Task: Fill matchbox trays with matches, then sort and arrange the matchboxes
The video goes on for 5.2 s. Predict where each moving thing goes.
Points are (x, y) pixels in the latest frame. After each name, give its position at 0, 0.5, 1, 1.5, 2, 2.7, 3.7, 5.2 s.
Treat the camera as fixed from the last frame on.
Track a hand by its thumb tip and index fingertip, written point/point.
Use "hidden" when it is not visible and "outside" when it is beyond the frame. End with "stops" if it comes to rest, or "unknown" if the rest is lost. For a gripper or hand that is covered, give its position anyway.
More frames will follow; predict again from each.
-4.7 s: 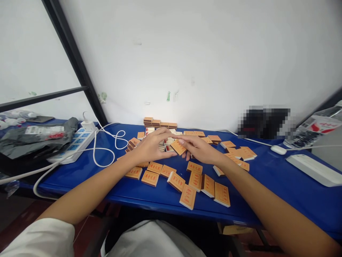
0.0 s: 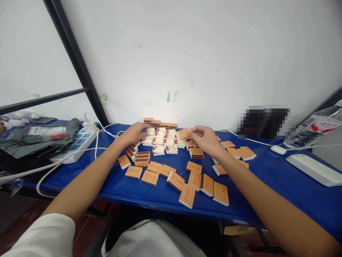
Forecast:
orange matchbox sleeve: (184, 133) (198, 126) (202, 129) (201, 132) stops
orange matchbox sleeve: (141, 135) (141, 135) (141, 135) (141, 135) (139, 133) (173, 143) (174, 137) (176, 137)
left hand: (149, 134)/(152, 130) (149, 131)/(150, 127) (142, 131)/(143, 129) (139, 135)/(141, 130) (141, 136)/(141, 128) (177, 151)/(176, 136) (173, 143)/(173, 134) (172, 144)/(173, 136)
right hand: (185, 131)/(190, 136) (199, 124)/(202, 130) (205, 128)/(208, 132) (204, 130)/(208, 134) (208, 126)/(211, 131) (174, 140)/(174, 139) (177, 137)/(181, 137) (172, 142)/(173, 141)

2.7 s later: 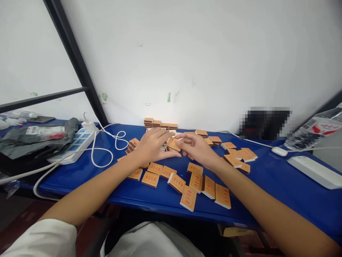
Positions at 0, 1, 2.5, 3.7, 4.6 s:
orange matchbox sleeve: (174, 144) (175, 138) (176, 137) (194, 123) (192, 125)
white tray of matches: hidden (165, 140) (165, 141) (175, 127) (161, 130)
left hand: (177, 152)/(176, 136) (173, 143)/(173, 135) (173, 144)/(173, 137) (176, 131)/(177, 126) (161, 136)/(162, 131)
right hand: (175, 141)/(174, 139) (178, 137)/(181, 137) (173, 142)/(173, 142) (194, 121)/(197, 127) (193, 123)/(197, 128)

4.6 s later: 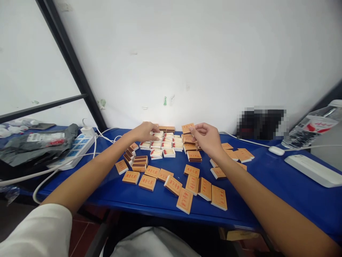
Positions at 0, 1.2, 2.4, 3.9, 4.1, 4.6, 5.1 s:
white tray of matches: (159, 134) (149, 135) hidden hidden hidden hidden hidden
orange matchbox sleeve: (192, 171) (192, 171) (192, 171) (178, 148) (177, 148) (173, 140) (174, 138)
white tray of matches: hidden hidden hidden (172, 148) (170, 146) (162, 142) (161, 142)
left hand: (158, 139)/(159, 135) (156, 136)/(157, 133) (143, 168)/(144, 161) (175, 159)/(176, 145) (175, 156)/(176, 142) (171, 145)/(169, 136) (172, 146)/(170, 136)
right hand: (188, 126)/(193, 131) (192, 123)/(197, 127) (188, 134)/(191, 137) (176, 156)/(175, 147) (174, 152)/(175, 145) (175, 138)/(181, 136) (174, 138)/(179, 141)

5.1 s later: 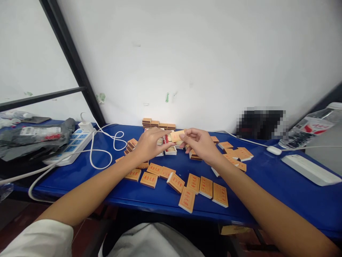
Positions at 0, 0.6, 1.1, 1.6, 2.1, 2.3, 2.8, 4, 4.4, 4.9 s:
orange matchbox sleeve: (178, 136) (194, 127) (190, 135) (189, 137) (189, 137) (189, 137) hidden hidden hidden hidden
white tray of matches: (165, 139) (151, 132) (157, 139) (156, 138) (157, 140) (157, 140) (157, 140) hidden hidden hidden
orange matchbox sleeve: (176, 182) (176, 182) (176, 182) (176, 182) (176, 182) (177, 181) (181, 178) (179, 140) (177, 142) (174, 138)
left hand: (174, 144)/(173, 133) (156, 137)/(156, 131) (158, 144)/(158, 138) (157, 139)/(157, 137) (174, 192)/(185, 174) (175, 189)/(180, 180) (176, 173)/(183, 168) (173, 145)/(176, 137) (175, 149)/(176, 138) (173, 143)/(175, 130)
right hand: (178, 135)/(182, 139) (195, 125)/(198, 129) (193, 132)/(197, 136) (195, 140)/(197, 141) (191, 136)/(194, 139) (191, 136)/(194, 139) (187, 140)/(189, 142) (172, 145)/(183, 139) (175, 140)/(181, 143) (176, 138)/(176, 136)

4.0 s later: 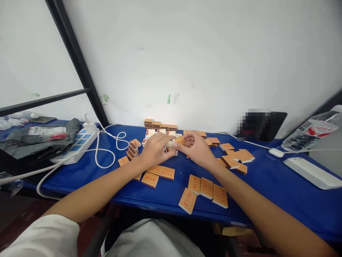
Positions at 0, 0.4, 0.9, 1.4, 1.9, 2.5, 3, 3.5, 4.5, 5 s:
orange matchbox sleeve: (180, 141) (178, 143) (175, 139) (179, 138) (185, 132) (181, 157) (183, 165) stops
white tray of matches: (172, 144) (170, 145) (169, 140) (167, 138) (164, 132) (167, 136) (173, 146) (174, 154) (171, 146) (170, 144)
left hand: (174, 146)/(177, 138) (176, 149)/(176, 139) (174, 144)/(176, 131) (172, 144)/(170, 136) (167, 137)/(164, 131) (167, 142)/(167, 133) (171, 150)/(176, 141) (171, 156)/(178, 147) (169, 150)/(171, 139) (160, 155)/(164, 145)
right hand: (173, 146)/(183, 140) (176, 141)/(182, 144) (177, 139)/(177, 137) (178, 144)/(180, 135) (187, 134)/(187, 133) (185, 163)/(184, 155) (177, 138)/(183, 148) (173, 150)/(180, 157) (174, 143)/(177, 149) (183, 169)/(180, 160)

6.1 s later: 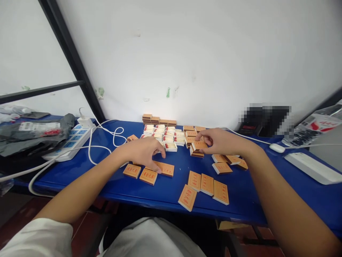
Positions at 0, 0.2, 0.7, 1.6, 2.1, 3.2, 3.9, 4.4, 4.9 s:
orange matchbox sleeve: (167, 169) (167, 169) (171, 163) (173, 135) (176, 134) (187, 123) (216, 118) (215, 132) (215, 134)
white tray of matches: hidden hidden hidden (164, 138) (167, 134) (159, 122) (145, 135) stops
left hand: (160, 173)/(163, 160) (160, 173)/(162, 160) (166, 170)/(165, 162) (167, 141)/(169, 133) (169, 140)/(170, 129) (157, 125)/(156, 120) (140, 139)/(142, 134) (142, 141)/(142, 134) (143, 117)/(137, 122)
right hand: (201, 151)/(198, 143) (200, 150)/(197, 142) (174, 171)/(175, 162) (174, 138)/(176, 136) (179, 129)/(183, 131) (188, 128)/(191, 121) (217, 121)/(221, 118) (216, 138)/(218, 133) (221, 144)/(226, 141)

